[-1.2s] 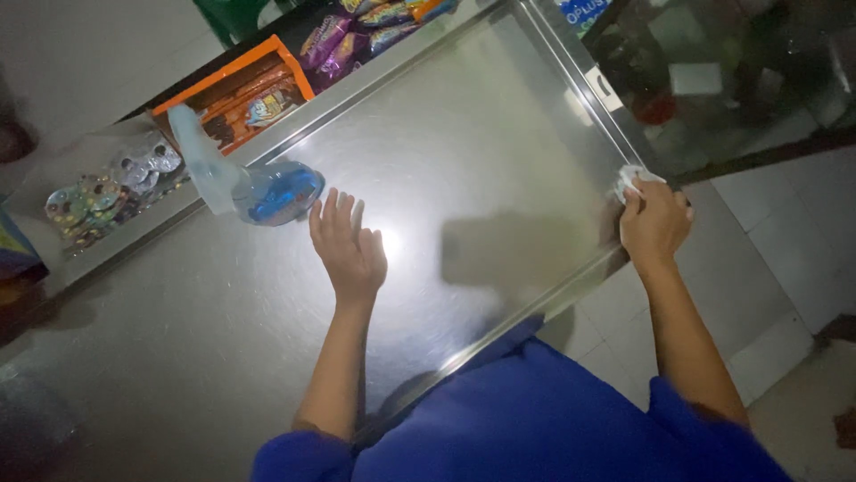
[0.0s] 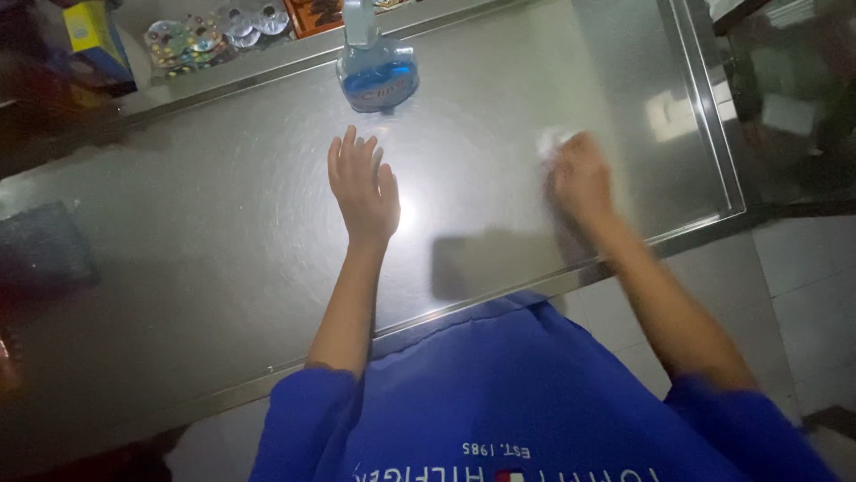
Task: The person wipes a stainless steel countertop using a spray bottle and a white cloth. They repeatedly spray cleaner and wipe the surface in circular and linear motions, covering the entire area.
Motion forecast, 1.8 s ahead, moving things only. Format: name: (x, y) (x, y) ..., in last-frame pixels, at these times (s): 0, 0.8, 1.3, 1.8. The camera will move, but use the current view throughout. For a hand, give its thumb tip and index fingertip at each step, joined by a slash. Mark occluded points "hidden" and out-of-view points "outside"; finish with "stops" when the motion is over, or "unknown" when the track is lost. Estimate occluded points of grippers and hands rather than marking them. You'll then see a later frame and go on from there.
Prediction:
white cloth: (552, 147) (478, 174) (577, 36) (498, 125)
left hand: (383, 166)/(377, 142) (385, 169)/(375, 141) (388, 173)/(381, 145) (403, 173)/(390, 137)
right hand: (554, 155)/(558, 155) (478, 175)/(478, 179) (578, 42)/(593, 33) (499, 121)/(499, 113)

